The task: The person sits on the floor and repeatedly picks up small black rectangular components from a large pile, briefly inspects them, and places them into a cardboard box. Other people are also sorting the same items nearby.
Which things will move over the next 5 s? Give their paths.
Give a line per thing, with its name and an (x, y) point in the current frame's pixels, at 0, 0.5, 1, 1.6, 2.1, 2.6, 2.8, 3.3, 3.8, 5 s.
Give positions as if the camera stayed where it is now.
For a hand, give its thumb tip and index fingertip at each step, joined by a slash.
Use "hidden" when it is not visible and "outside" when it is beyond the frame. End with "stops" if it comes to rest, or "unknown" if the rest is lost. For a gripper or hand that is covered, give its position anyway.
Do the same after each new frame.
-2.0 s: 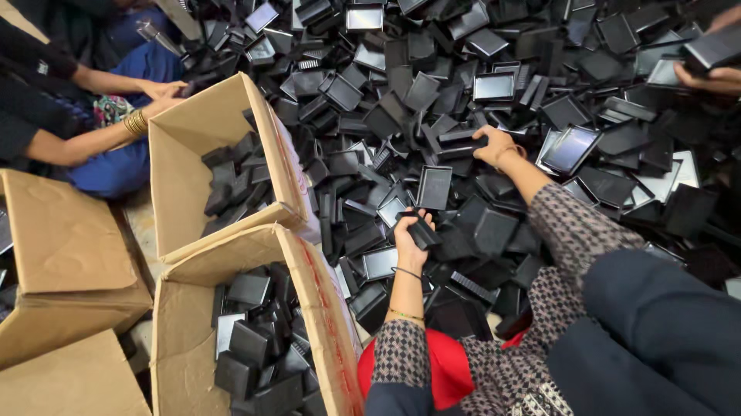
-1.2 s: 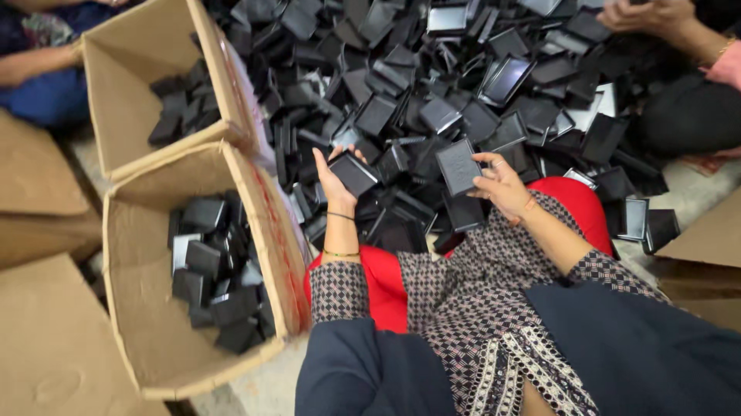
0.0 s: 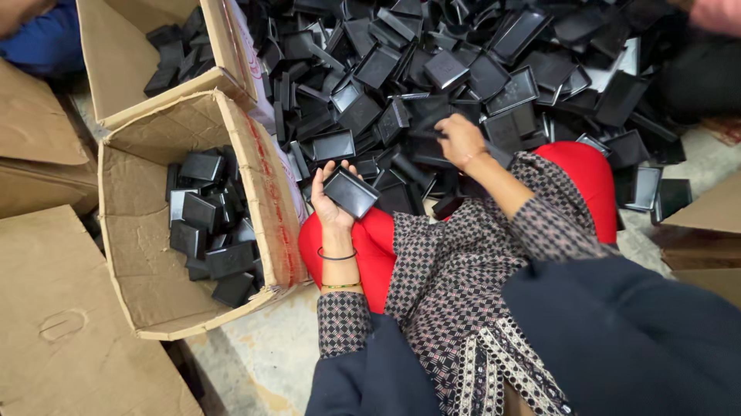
black plastic case half: (351, 193) (373, 202) (367, 268) (429, 191) (385, 210) (405, 198) (410, 212) (278, 196) (227, 165) hidden
black plastic case half: hidden hidden hidden (452, 190) (412, 204) (423, 208) (420, 217) (282, 194) (227, 165) hidden
black plastic case: hidden hidden hidden hidden hidden hidden hidden hidden (385, 220) (408, 172)
left hand: (315, 170)/(332, 163) (337, 174)/(359, 170) (340, 240)/(357, 234) (424, 172)/(444, 169) (350, 200)/(378, 173) (419, 197)/(397, 171) (419, 207)/(402, 178) (273, 213)/(264, 208) (359, 199)/(353, 188) (363, 161)/(382, 148)
right hand: (436, 137)/(433, 124) (481, 111)/(490, 90) (378, 169)/(370, 162) (473, 209)/(465, 186) (428, 235)/(422, 198) (439, 229)/(430, 199) (438, 216)/(429, 207) (423, 174)/(428, 157) (417, 241)/(413, 229) (425, 189)/(425, 158)

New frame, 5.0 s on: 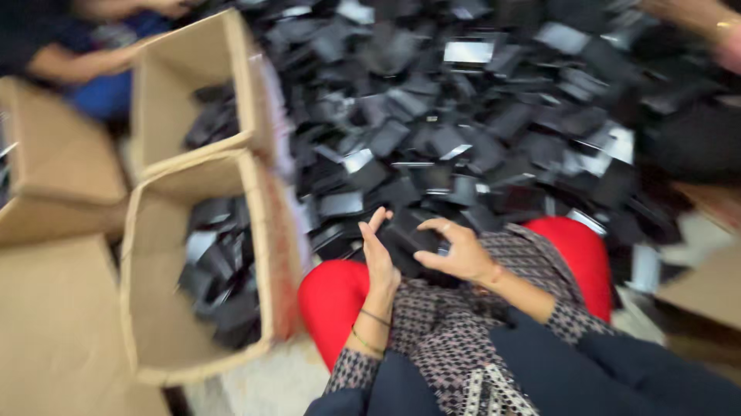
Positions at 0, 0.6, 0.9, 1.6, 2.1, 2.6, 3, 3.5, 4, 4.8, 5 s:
black plastic case: (405, 239) (384, 249) (375, 265) hidden hidden hidden hidden hidden hidden hidden hidden
black plastic case half: hidden hidden hidden (392, 225) (387, 244) (404, 220) (402, 223) (384, 245) hidden hidden hidden
black plastic case half: hidden hidden hidden hidden (399, 169) (416, 217) (413, 227) (389, 249) hidden hidden hidden
left hand: (365, 224)/(384, 212) (381, 245)/(366, 219) (374, 253)/(361, 226) (370, 207)/(364, 192) (370, 211)/(387, 215) (376, 210)/(394, 198) (382, 213)/(387, 196) (387, 235)/(376, 205) (326, 211)/(353, 207) (359, 205)/(354, 202) (354, 200)/(355, 201)
right hand: (419, 258)/(421, 229) (408, 260)/(402, 233) (399, 275)/(395, 261) (405, 224)/(409, 227) (411, 175)/(409, 167) (411, 239)/(416, 211) (406, 253)/(407, 221) (401, 255)/(397, 247) (415, 184)/(423, 171) (417, 204)/(414, 192) (401, 210)/(407, 196)

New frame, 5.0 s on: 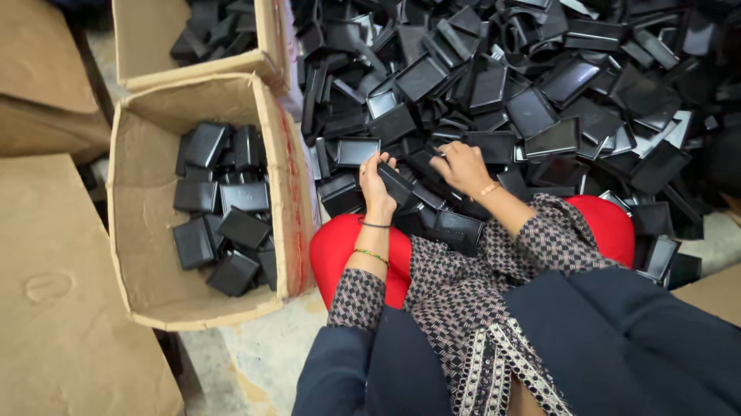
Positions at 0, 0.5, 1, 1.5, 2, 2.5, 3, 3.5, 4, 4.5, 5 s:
black plastic case half: (395, 183) (426, 192) (424, 190) (404, 199) hidden hidden hidden hidden hidden hidden hidden
black plastic case half: (440, 156) (435, 163) (429, 185) (409, 199) hidden hidden hidden hidden hidden hidden hidden
black ribbed plastic case: hidden hidden hidden hidden hidden hidden (197, 311) (113, 333) hidden hidden hidden
left hand: (377, 151)/(377, 152) (425, 156)/(429, 156) (379, 158)/(410, 147) (368, 185)/(367, 194) (202, 324)/(183, 331) (182, 299)/(153, 313) (215, 297)/(179, 317) (165, 314)/(61, 341) (348, 200)/(332, 190) (359, 163)/(357, 164) (371, 150)/(369, 154)
right hand: (427, 168)/(435, 154) (443, 185)/(454, 148) (433, 208)/(433, 179) (420, 218)/(421, 201) (240, 290)/(209, 266) (262, 284)/(242, 269) (247, 290)/(234, 275) (249, 289)/(246, 272) (412, 200)/(410, 184) (369, 169)/(370, 155) (401, 100)/(388, 66)

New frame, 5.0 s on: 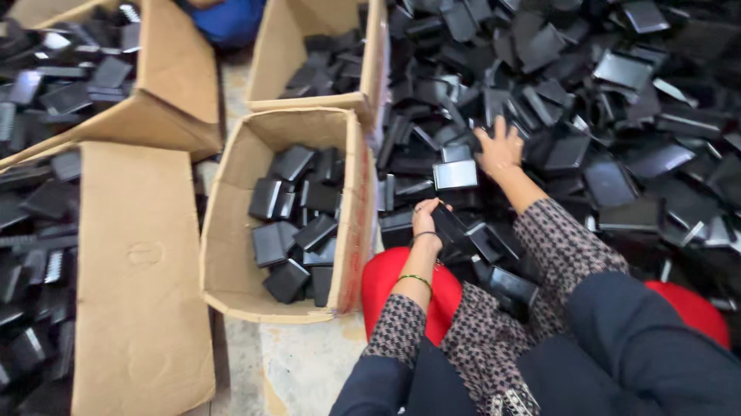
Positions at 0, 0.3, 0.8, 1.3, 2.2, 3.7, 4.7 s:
black plastic case half: (449, 225) (462, 237) (498, 268) (489, 276) (354, 266) hidden hidden
black ribbed case half: hidden (541, 156) (521, 261) (513, 274) (360, 263) hidden hidden
black plastic case: hidden hidden hidden hidden hidden (525, 247) (470, 278)
left hand: (437, 193)/(435, 197) (465, 190)/(466, 209) (486, 235)/(501, 238) (453, 240)/(488, 238) (347, 283)/(327, 272) (509, 229)/(517, 236) (480, 271)/(469, 240)
right hand: (476, 152)/(469, 120) (537, 180)/(539, 170) (516, 285)/(532, 256) (513, 305)/(517, 274) (512, 299)/(513, 283) (539, 253)/(547, 242) (487, 297)/(483, 272)

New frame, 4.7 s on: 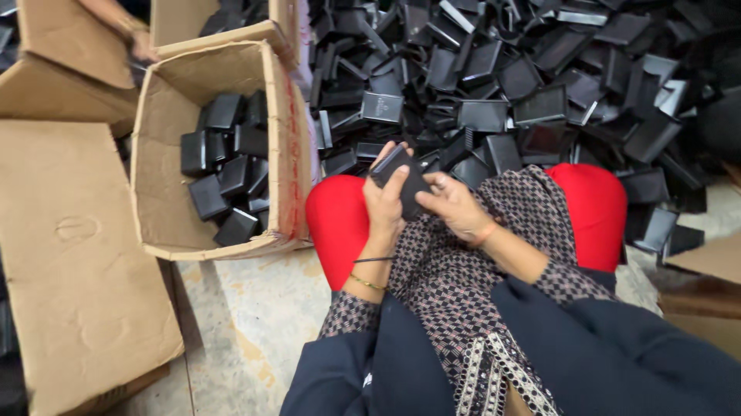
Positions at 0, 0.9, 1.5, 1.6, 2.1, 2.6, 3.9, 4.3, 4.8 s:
black plastic case half: hidden (414, 163) (386, 165) (390, 164) (409, 184) (428, 165) (418, 191) (284, 151) hidden
black ribbed case half: hidden hidden hidden hidden (503, 158) (451, 187) (424, 193) (287, 150) hidden
left hand: (404, 168)/(394, 144) (392, 136)/(368, 126) (367, 140)/(364, 133) (374, 139)/(371, 134) (395, 140)/(410, 155) (429, 156)/(422, 139) (400, 181)/(397, 179) (268, 161)/(270, 163) (419, 136)/(416, 132)
right hand: (418, 196)/(414, 176) (434, 185)/(438, 164) (448, 169)/(446, 144) (463, 170)/(458, 146) (497, 110)/(499, 102) (446, 194)/(452, 167) (437, 199)/(430, 182) (437, 181)/(443, 163) (509, 144)/(524, 125)

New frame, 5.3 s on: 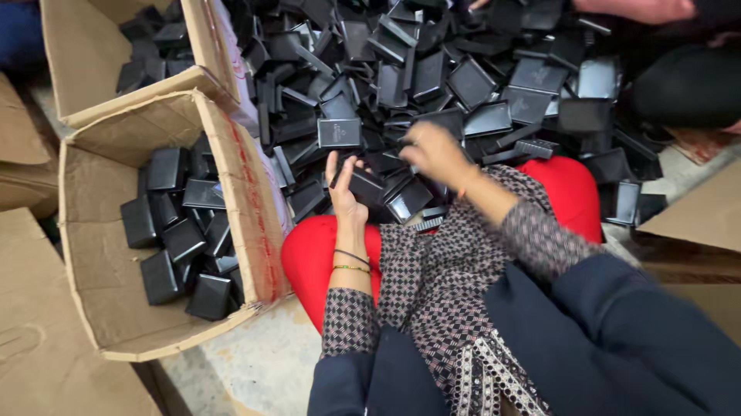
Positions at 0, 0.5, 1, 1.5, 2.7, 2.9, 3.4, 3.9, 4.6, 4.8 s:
black plastic case half: (361, 185) (382, 176) (385, 179) (376, 176) (411, 162) (357, 139) hidden hidden hidden hidden
black ribbed case half: (440, 157) (398, 174) (393, 179) (380, 176) (411, 162) (357, 139) hidden hidden hidden hidden
black plastic case half: hidden hidden hidden hidden hidden hidden (380, 170) (366, 182) (395, 201) (399, 193)
left hand: (348, 162)/(336, 149) (383, 154)/(389, 155) (339, 161)/(373, 149) (363, 159)/(362, 148) (412, 182)/(407, 174) (366, 176)/(357, 168) (404, 158)/(386, 157) (351, 158)/(336, 151) (379, 164)/(399, 166) (381, 170)/(382, 160)
right hand: (401, 159)/(405, 143) (395, 181)/(401, 163) (389, 192)/(392, 173) (386, 199)/(388, 166) (415, 140)/(410, 134) (436, 131)/(442, 115) (435, 159)/(440, 145) (398, 152)/(389, 122) (426, 219)/(419, 187) (412, 209)/(413, 179)

